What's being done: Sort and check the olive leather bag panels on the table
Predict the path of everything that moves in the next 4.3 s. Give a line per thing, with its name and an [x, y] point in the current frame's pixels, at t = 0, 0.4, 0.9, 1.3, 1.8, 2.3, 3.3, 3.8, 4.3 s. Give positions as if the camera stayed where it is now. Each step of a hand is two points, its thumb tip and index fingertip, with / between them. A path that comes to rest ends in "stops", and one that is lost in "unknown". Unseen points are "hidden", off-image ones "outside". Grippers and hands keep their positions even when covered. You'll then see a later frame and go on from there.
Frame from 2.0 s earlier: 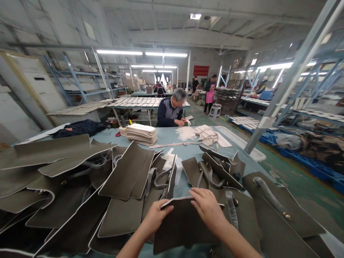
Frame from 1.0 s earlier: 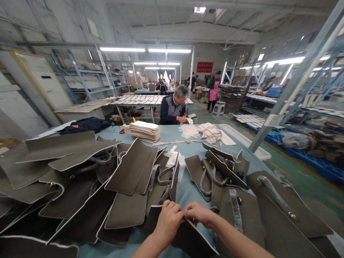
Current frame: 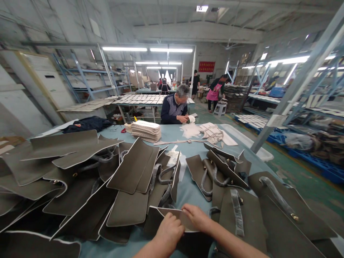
olive leather bag panel with handle: [180, 233] [175, 231] [183, 228] [180, 230] [182, 228] [185, 224] [170, 163] stops
olive leather bag panel with handle: [242, 215] [242, 215] [242, 215] [242, 215] [242, 215] [242, 215] [244, 228] [236, 212] [202, 208]
left hand: [184, 230]/[181, 230] [180, 223]/[182, 220] [163, 219]/[167, 219] [172, 216]/[175, 216] [177, 209]/[179, 213] [181, 208]/[185, 210] [151, 167]/[150, 162] [171, 192]/[171, 185] [190, 200]/[192, 196]
right hand: [184, 210]/[182, 214] [190, 229]/[188, 225] [195, 205]/[196, 206] [188, 203]/[190, 201] [188, 204]/[186, 196] [184, 207]/[188, 207] [243, 201]/[243, 194] [249, 188]/[246, 186] unknown

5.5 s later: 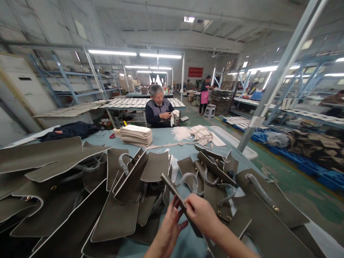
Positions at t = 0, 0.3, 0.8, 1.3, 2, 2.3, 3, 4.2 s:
olive leather bag panel with handle: [182, 204] [184, 209] [184, 206] [181, 201] [193, 215] [192, 236] [183, 239] [179, 234]
left hand: [174, 206]/[176, 197] [169, 208]/[181, 216] [165, 206]/[179, 209] [178, 210]/[181, 198] [189, 221]/[190, 224] [192, 223]/[192, 225] [181, 220]/[181, 218] [177, 214]/[177, 219]
right hand: [188, 204]/[187, 209] [171, 225]/[170, 230] [170, 228]/[166, 219] [187, 208]/[182, 210] [197, 196]/[195, 199] [198, 212]/[194, 213] [196, 221]/[195, 219] [191, 211]/[188, 203]

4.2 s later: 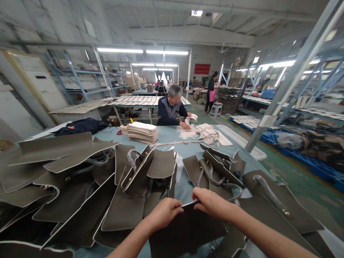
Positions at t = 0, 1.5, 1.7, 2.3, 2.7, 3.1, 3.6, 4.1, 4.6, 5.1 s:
olive leather bag panel with handle: [187, 229] [144, 157] [148, 155] [168, 162] stops
olive leather bag panel with handle: [231, 244] [225, 240] [214, 201] [198, 205] [198, 206] [180, 183] [141, 158] [151, 174] stops
olive leather bag panel with handle: [220, 191] [220, 191] [220, 191] [220, 191] [220, 191] [220, 191] [220, 191] [225, 206] [242, 205] hidden
left hand: [182, 210]/[183, 215] [144, 177]/[148, 172] [159, 185]/[160, 174] [183, 201]/[189, 197] [185, 200]/[191, 195] [169, 174]/[172, 172] [145, 174]/[146, 167] [154, 178]/[152, 169] [185, 209]/[183, 195] [197, 209]/[195, 203]
right hand: [197, 208]/[194, 201] [233, 220]/[229, 222] [226, 194]/[222, 194] [207, 190]/[203, 185] [208, 193]/[203, 188] [212, 193]/[202, 195] [224, 209]/[220, 199] [211, 203]/[218, 191] [241, 201]/[232, 197] [231, 211]/[222, 200]

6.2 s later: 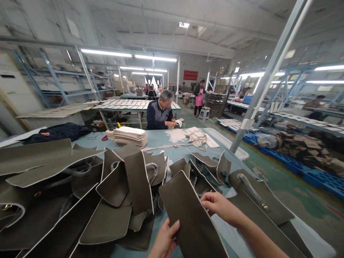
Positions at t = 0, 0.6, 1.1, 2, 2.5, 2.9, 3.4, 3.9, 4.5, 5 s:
olive leather bag panel with handle: [192, 219] [189, 221] [184, 225] outside outside outside [211, 249] [249, 226] [249, 244] [221, 238]
left hand: [180, 221]/[180, 214] [179, 213]/[179, 200] [188, 220]/[194, 217] [189, 238]/[196, 231] outside outside [204, 228]/[206, 228] [212, 212]/[212, 214] [223, 215]/[221, 217] [210, 212]/[210, 215]
right hand: [201, 204]/[201, 207] [201, 206]/[200, 209] [195, 214]/[193, 216] [200, 224]/[197, 225] [205, 238]/[203, 237] [199, 240]/[197, 240] [223, 233]/[222, 232] [241, 202]/[244, 202] [233, 210]/[233, 206] [215, 209]/[217, 208]

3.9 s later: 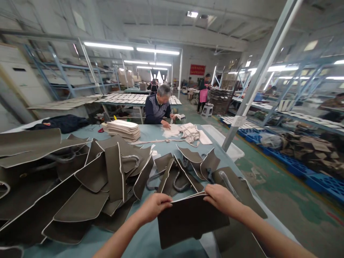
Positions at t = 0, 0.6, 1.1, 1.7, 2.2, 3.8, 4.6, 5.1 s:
olive leather bag panel with handle: [191, 219] [179, 229] [164, 225] [167, 208] [131, 155] [146, 155] stops
olive leather bag panel with handle: [168, 177] [168, 177] [168, 177] [168, 177] [164, 183] [162, 200] [128, 175] [110, 162]
olive leather bag panel with handle: [162, 162] [162, 162] [162, 162] [162, 162] [162, 162] [162, 162] [169, 172] [179, 173]
left hand: [171, 204]/[173, 206] [177, 207]/[177, 209] [164, 203]/[167, 206] [150, 194]/[149, 199] [124, 163]/[128, 157] [156, 196]/[158, 191] unknown
right hand: [205, 198]/[208, 197] [191, 204]/[192, 200] [173, 201]/[176, 200] [187, 182]/[188, 187] [161, 181]/[163, 179] [173, 196]/[169, 191] [168, 192]/[168, 182] [183, 179]/[178, 175]

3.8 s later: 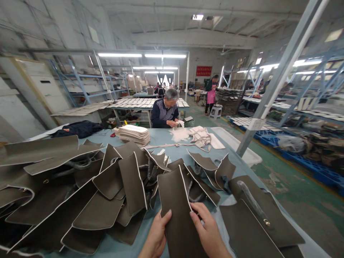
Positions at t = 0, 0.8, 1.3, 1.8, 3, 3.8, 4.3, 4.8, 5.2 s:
olive leather bag panel with handle: [178, 214] [140, 183] [124, 170] stops
olive leather bag panel with handle: [177, 167] [181, 178] [191, 181] [192, 216] [190, 231] [193, 238] [194, 240] [195, 242] [197, 242]
right hand: [193, 213]/[187, 206] [181, 201]/[181, 190] [197, 189]/[192, 183] [183, 249]/[176, 236] [195, 217]/[194, 222] [193, 224]/[191, 228] [192, 224]/[192, 228] [192, 228]/[190, 232] [197, 226]/[196, 229]

